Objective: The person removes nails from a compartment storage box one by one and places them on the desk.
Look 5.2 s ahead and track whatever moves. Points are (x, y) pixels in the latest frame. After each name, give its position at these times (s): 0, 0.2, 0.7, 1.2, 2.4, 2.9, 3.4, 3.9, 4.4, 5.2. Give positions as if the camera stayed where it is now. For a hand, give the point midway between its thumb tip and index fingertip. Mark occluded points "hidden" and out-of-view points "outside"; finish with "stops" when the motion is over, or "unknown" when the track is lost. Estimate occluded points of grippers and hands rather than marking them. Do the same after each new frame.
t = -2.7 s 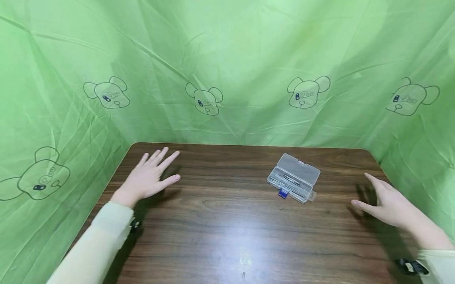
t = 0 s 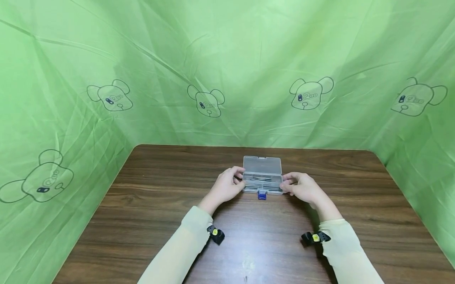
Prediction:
clear plastic storage box with blue latch: (262, 176) (257, 177) (252, 179) stops
left hand: (244, 178) (238, 180) (233, 183) stops
right hand: (281, 185) (276, 186) (270, 187) (269, 187) (273, 179) (257, 175) (253, 181) stops

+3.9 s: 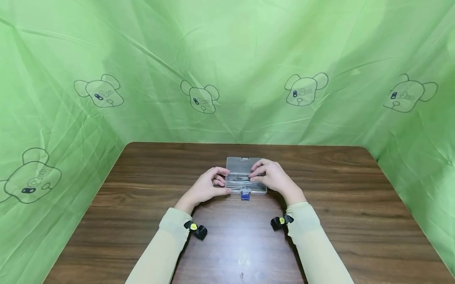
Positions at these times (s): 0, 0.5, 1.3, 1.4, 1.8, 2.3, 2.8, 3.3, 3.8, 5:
thin metal nail: hidden hidden hidden hidden (246, 174) (262, 160) (277, 159) (284, 168) (281, 172) (278, 173)
right hand: (249, 180) (249, 181) (249, 180) (249, 180) (251, 175) (265, 164) (280, 165) (286, 171) (283, 174) (281, 176)

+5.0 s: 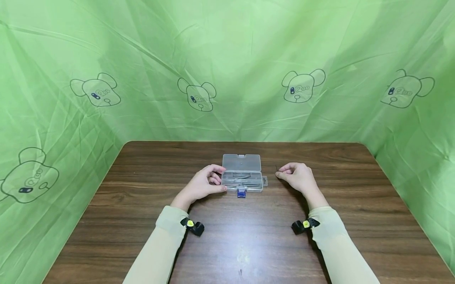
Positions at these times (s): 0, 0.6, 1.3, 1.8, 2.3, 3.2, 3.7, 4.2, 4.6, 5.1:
right hand: (279, 173) (279, 173) (285, 165) (266, 159) (246, 170) (243, 178) stops

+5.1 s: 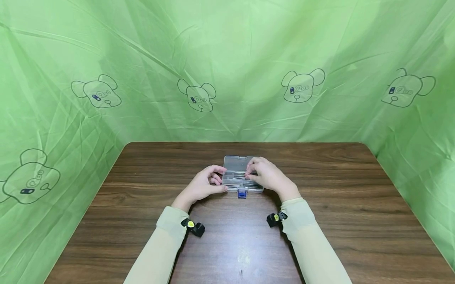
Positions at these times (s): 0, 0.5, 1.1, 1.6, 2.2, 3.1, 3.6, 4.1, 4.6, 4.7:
thin metal nail: hidden (242, 173) (243, 168) (252, 160) (284, 160) (287, 169) (285, 170) stops
right hand: (246, 179) (247, 177) (248, 170) (258, 160) (291, 159) (294, 171) (290, 174) (288, 176) stops

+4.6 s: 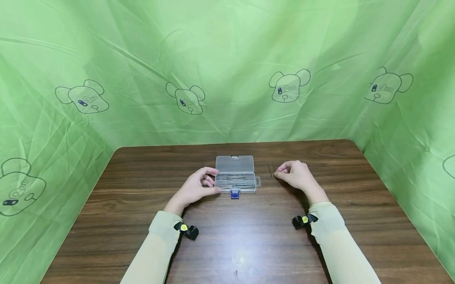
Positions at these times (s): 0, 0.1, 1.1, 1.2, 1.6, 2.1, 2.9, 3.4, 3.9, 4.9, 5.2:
right hand: (277, 174) (277, 174) (274, 167) (273, 167) (265, 168) (241, 173) (238, 180) (239, 180) (240, 180) (240, 177) (240, 172)

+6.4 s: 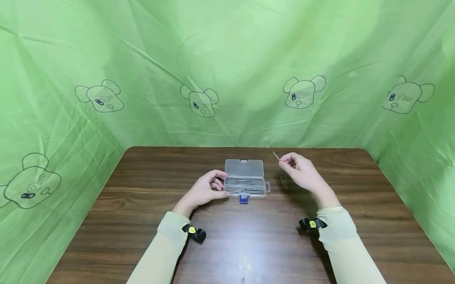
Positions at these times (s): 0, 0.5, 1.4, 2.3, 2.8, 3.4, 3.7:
thin metal nail: (277, 157) (290, 162) (291, 174) (290, 176) (289, 177) (290, 176) hidden
right hand: (281, 163) (294, 169) (295, 179) (292, 182) (292, 181) (291, 176) (286, 174)

